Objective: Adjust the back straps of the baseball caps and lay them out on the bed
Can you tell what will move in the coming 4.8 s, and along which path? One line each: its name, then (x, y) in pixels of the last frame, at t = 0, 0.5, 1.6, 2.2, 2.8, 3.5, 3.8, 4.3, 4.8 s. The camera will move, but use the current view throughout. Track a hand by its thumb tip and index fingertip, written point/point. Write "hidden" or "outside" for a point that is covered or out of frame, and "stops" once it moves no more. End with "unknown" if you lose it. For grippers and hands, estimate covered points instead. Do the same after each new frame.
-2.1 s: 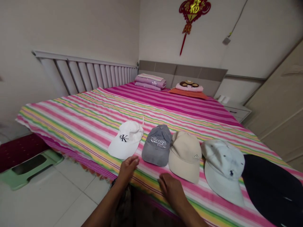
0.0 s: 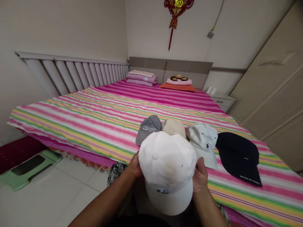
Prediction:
white CK baseball cap: (167, 169) (173, 179) (178, 193) (175, 199) (175, 201) (174, 200) stops
left hand: (146, 149)/(155, 150) (149, 155)/(156, 152) (163, 155)/(164, 155) (169, 165)/(170, 164) (170, 167)/(172, 166) (171, 167)/(172, 168) (172, 167)/(173, 169) (175, 168)/(175, 169) (175, 168)/(175, 169)
right hand: (198, 157)/(184, 158) (202, 171)/(193, 163) (208, 177)/(202, 176) (210, 172)/(204, 172) (189, 170)/(191, 175) (186, 176)/(185, 181) (185, 174)/(185, 183) (186, 173)/(184, 179) (186, 173)/(184, 179)

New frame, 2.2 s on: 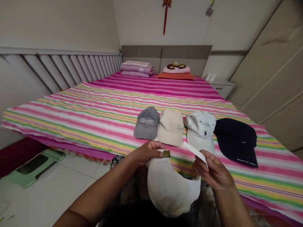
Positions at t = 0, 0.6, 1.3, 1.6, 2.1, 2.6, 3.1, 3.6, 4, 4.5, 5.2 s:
left hand: (165, 155)/(166, 153) (166, 156)/(168, 156) (166, 157)/(168, 157) (167, 157)/(169, 158) (170, 157)/(171, 158) (171, 157)/(171, 158) (172, 158)/(173, 159) (173, 157)/(171, 154) (171, 161)/(171, 154) (174, 161)/(172, 154) (172, 157)/(171, 150)
right hand: (206, 159)/(200, 159) (185, 158)/(187, 162) (182, 164)/(181, 169) (180, 163)/(181, 171) (182, 162)/(180, 167) (181, 162)/(180, 167) (180, 162)/(181, 169) (179, 159)/(179, 165) (179, 157)/(181, 163) (178, 157)/(180, 163) (176, 155)/(178, 161)

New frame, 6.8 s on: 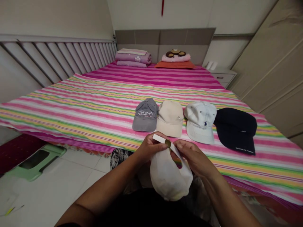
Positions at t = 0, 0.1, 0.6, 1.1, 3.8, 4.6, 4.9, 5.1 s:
white CK baseball cap: (170, 175) (170, 173) (172, 174) (172, 174) (163, 154) (119, 105) (120, 109) (121, 108)
left hand: (168, 146)/(166, 140) (166, 144)/(165, 139) (156, 136)/(167, 141) (168, 140)/(168, 147) (141, 151)/(158, 158) (110, 118)/(109, 112) (113, 116)/(113, 112) (113, 117)/(113, 112)
right hand: (175, 144)/(174, 150) (174, 145)/(175, 150) (173, 146)/(177, 151) (174, 147)/(177, 152) (185, 128)/(172, 128) (179, 142)/(170, 139) stops

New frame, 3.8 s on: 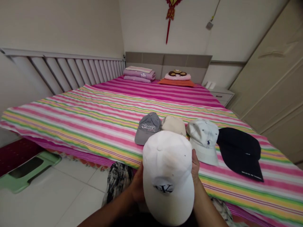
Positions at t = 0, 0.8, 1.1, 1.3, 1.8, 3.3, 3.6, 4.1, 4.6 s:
white CK baseball cap: (168, 173) (125, 118) (125, 120) (126, 120) (125, 126) stops
left hand: (144, 168)/(161, 177) (115, 130)/(115, 124) (117, 127)/(118, 123) (117, 128)/(118, 123) (116, 132)/(116, 129) (134, 144)/(135, 147) (139, 145)/(140, 144) (141, 145)/(141, 146) (123, 142)/(122, 142)
right hand: (190, 147)/(177, 146) (183, 160)/(174, 157) (183, 161)/(175, 157) (183, 160)/(175, 157) (183, 161)/(175, 158) (175, 152)/(174, 153) (176, 151)/(176, 151) (177, 153)/(178, 153) (180, 159)/(181, 159)

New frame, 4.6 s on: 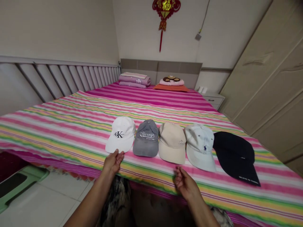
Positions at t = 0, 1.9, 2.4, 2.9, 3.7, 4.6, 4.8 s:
black baseball cap: (236, 156) (235, 153) (241, 157) (241, 157) (232, 154) (193, 189) (195, 197)
left hand: (118, 151)/(117, 152) (141, 180)/(139, 178) (151, 183)/(152, 174) (139, 165)/(136, 154) (155, 187)/(149, 195) (173, 158)/(175, 153) (181, 166)/(182, 168)
right hand: (178, 167)/(179, 167) (239, 173)/(245, 178) (198, 186)/(200, 183) (221, 191)/(225, 181) (239, 170)/(240, 174) unknown

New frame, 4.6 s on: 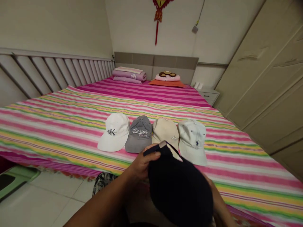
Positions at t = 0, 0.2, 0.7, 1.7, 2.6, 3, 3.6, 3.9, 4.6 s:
white CK baseball cap: (114, 132) (114, 132) (114, 132) (114, 132) (114, 132) (114, 132) (115, 130) (128, 121) (154, 189)
black baseball cap: (180, 186) (182, 194) (174, 199) (174, 195) hidden hidden (86, 134) stops
left hand: (161, 155)/(164, 150) (169, 164)/(171, 165) (171, 171)/(172, 168) (143, 208)/(148, 198) unknown

